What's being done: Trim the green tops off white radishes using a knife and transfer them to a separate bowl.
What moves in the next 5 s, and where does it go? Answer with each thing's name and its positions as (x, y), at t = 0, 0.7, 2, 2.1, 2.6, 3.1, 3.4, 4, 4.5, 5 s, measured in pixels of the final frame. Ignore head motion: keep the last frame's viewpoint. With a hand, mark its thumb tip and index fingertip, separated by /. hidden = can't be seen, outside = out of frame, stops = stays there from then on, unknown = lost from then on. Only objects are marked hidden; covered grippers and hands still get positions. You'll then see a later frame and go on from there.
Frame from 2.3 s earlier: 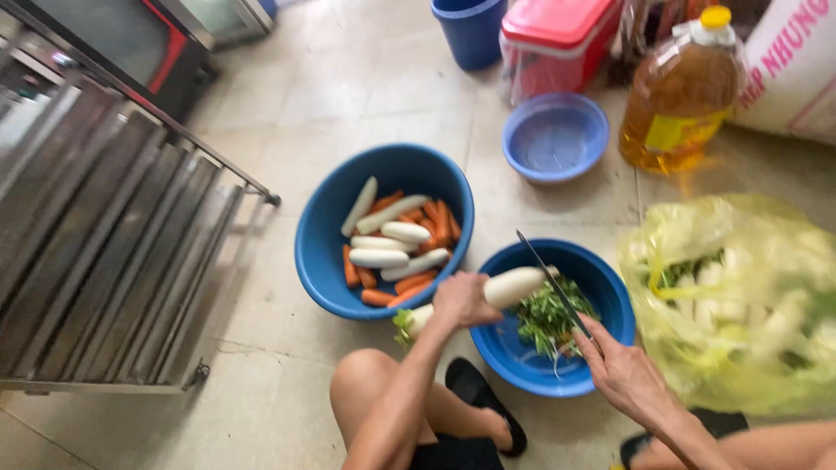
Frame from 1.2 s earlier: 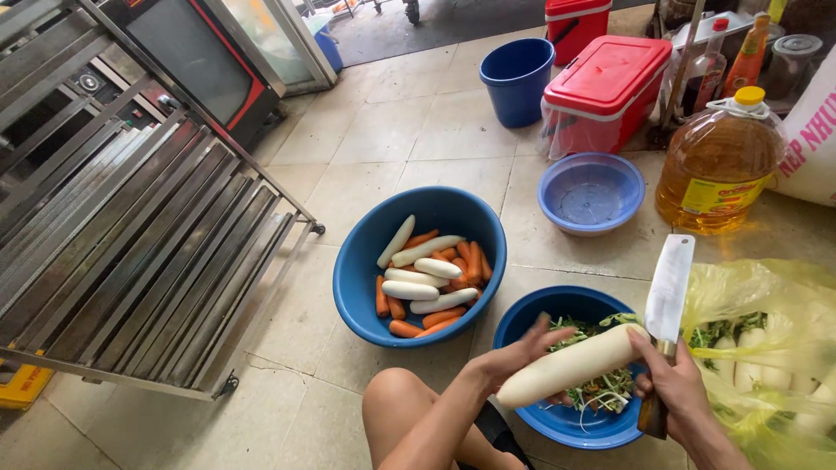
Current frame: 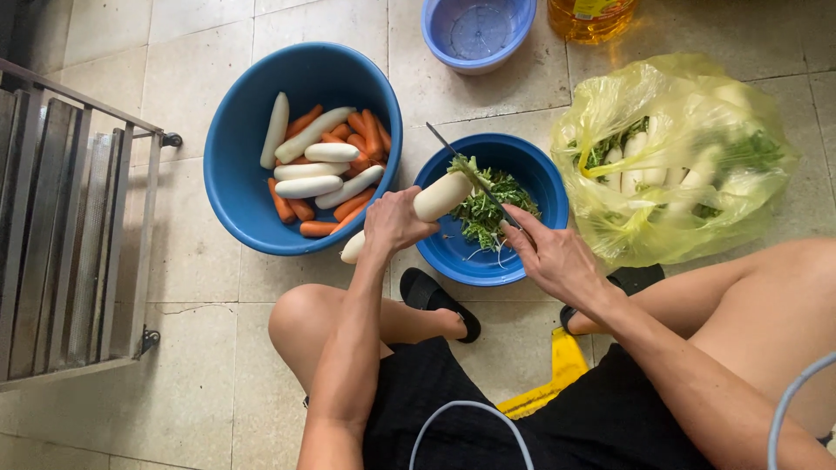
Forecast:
kitchen knife with wooden handle: (481, 185) (477, 194) (658, 75) (726, 44) outside outside (824, 4) (475, 191) stops
white radish: (408, 219) (407, 221) (321, 161) (287, 166) stops
slender white radish: hidden hidden hidden hidden hidden hidden (554, 160) (436, 201) (423, 214) (422, 212)
left hand: (433, 228)/(421, 211) (431, 231)/(419, 212) (350, 141)/(337, 139) (420, 137)/(419, 130) (642, 178)/(643, 154) (645, 152)/(618, 147) (581, 144)/(565, 138) (464, 212)/(440, 204) (457, 210)/(439, 202) (453, 217)/(438, 210)
right hand: (508, 230)/(507, 203) (504, 240)/(502, 211) (661, 112)/(649, 123) (723, 59)/(705, 79) outside outside (820, 17)/(809, 44) (514, 229)/(507, 201) (505, 236)/(498, 205) (503, 235)/(497, 203)

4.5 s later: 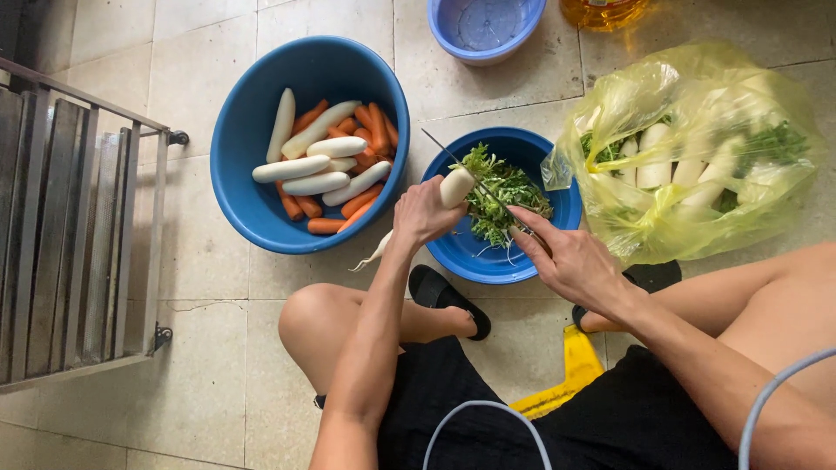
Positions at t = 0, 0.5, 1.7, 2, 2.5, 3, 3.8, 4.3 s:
kitchen knife with wooden handle: (486, 191) (485, 186) (496, 177) (485, 181) (490, 181) (630, 75) outside outside
slender white radish: (431, 209) (430, 207) (390, 178) (394, 174) (403, 182) (333, 96) stops
thick white radish: (654, 157) (654, 157) (654, 157) (654, 157) (654, 157) (654, 157) (654, 157) (651, 117)
left hand: (467, 208)/(449, 199) (463, 214)/(448, 207) (353, 168)/(370, 166) (349, 170)/(372, 167) (365, 175)/(384, 179) (367, 134)/(382, 131) (600, 200)/(607, 187) (642, 143)/(647, 121)
right hand: (519, 238)/(511, 204) (516, 236)/(511, 202) (516, 230)/(518, 197) (507, 232)/(507, 201) (501, 214)/(500, 197) (635, 104)/(634, 102) outside outside

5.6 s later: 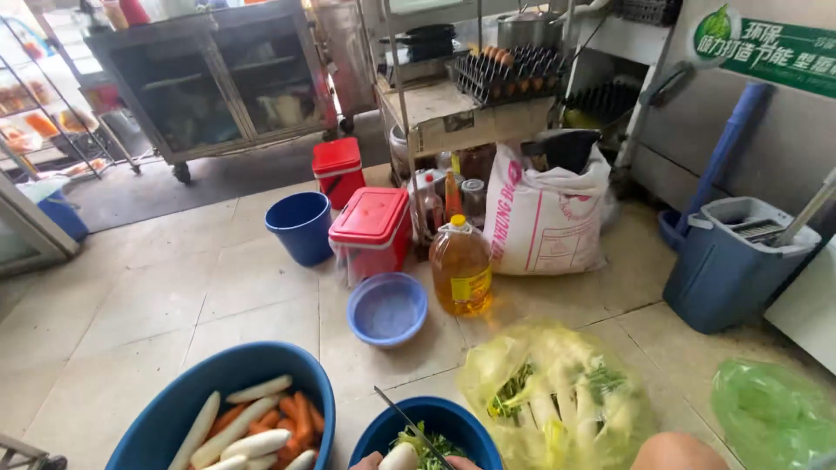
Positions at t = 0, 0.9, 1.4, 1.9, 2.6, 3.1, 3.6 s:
kitchen knife with wooden handle: (418, 432) (406, 432) (405, 432) (404, 432) (399, 439) (402, 431) (401, 431)
thick white radish: (398, 458) (376, 444) (373, 440) (370, 441) (367, 456) (320, 448) (328, 443)
left hand: (394, 468)/(378, 448) (388, 468)/(373, 453) (387, 460)/(375, 450) (384, 461)/(373, 450) outside/(368, 461) (303, 429)/(304, 435) (305, 430)/(311, 436)
right hand: (456, 464)/(444, 450) outside/(432, 448) outside/(430, 446) outside/(430, 446) outside/(420, 453) stops

